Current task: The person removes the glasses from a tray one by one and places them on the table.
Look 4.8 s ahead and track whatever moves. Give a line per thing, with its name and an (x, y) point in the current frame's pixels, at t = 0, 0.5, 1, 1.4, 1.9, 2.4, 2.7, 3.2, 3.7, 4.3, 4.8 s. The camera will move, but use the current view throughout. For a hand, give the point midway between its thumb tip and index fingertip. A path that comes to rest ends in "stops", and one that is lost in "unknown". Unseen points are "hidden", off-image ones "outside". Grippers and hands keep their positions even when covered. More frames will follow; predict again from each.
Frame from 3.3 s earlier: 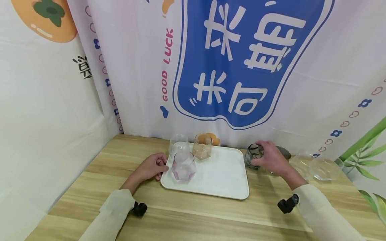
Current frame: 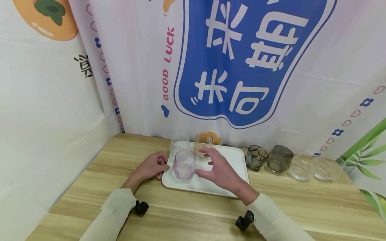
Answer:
pink faceted glass: (185, 165) (185, 165) (185, 165) (185, 164) (185, 165) (191, 165) (199, 167) (218, 169) (247, 170) (279, 174) (300, 181)
right hand: (191, 159) (183, 158) (179, 159) (178, 159) (178, 160) (184, 159) (191, 161) (212, 164) (241, 166) (273, 169) (295, 174)

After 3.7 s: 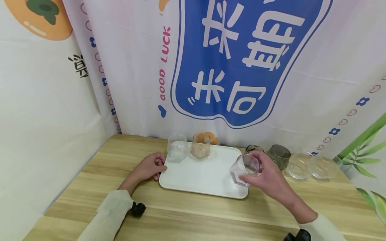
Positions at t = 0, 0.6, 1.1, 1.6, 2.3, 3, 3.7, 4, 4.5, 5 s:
pink faceted glass: (245, 170) (277, 173) (297, 180) (311, 183) (317, 185) stops
right hand: (238, 166) (270, 169) (293, 174) (305, 176) (313, 178) (315, 177) (317, 173) (316, 169) (296, 166) (270, 162)

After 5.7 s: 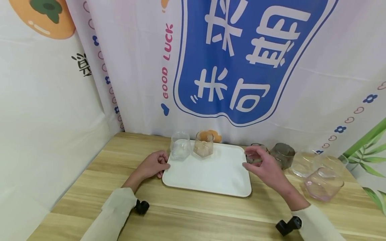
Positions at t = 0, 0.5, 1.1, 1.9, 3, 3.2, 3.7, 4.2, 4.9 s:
amber faceted glass: (204, 145) (204, 145) (204, 145) (204, 144) (206, 143) (207, 143) (211, 148) (224, 154) (256, 167)
right hand: (238, 156) (218, 150) (202, 140) (197, 136) (199, 136) (200, 136) (204, 141) (216, 146) (248, 160)

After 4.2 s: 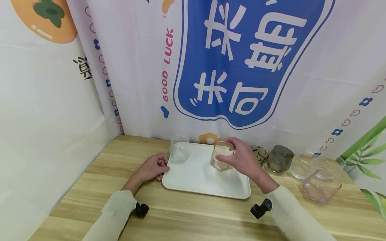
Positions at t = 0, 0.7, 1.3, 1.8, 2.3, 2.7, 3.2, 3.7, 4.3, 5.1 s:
amber faceted glass: (223, 156) (255, 169) (282, 176) (292, 179) (293, 179) stops
right hand: (215, 148) (247, 162) (273, 167) (283, 169) (285, 169) (286, 168) (288, 169) (288, 169) (287, 170) (285, 167)

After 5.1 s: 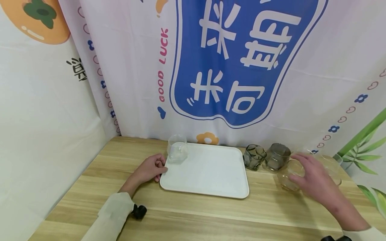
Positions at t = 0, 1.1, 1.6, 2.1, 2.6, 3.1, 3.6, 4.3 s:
clear faceted glass: (177, 149) (177, 149) (177, 149) (177, 149) (177, 149) (178, 149) (179, 147) (190, 147)
right hand: (283, 165) (216, 163) (188, 157) (176, 143) (171, 142) (171, 142) (173, 141) (183, 143)

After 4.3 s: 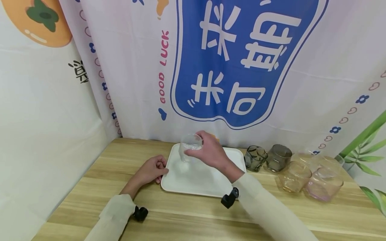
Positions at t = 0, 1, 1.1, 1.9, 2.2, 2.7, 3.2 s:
clear faceted glass: (191, 149) (237, 167) (240, 168) (264, 176) (266, 176) (267, 176) hidden
right hand: (184, 144) (230, 161) (234, 162) (258, 169) (259, 170) (262, 169) unknown

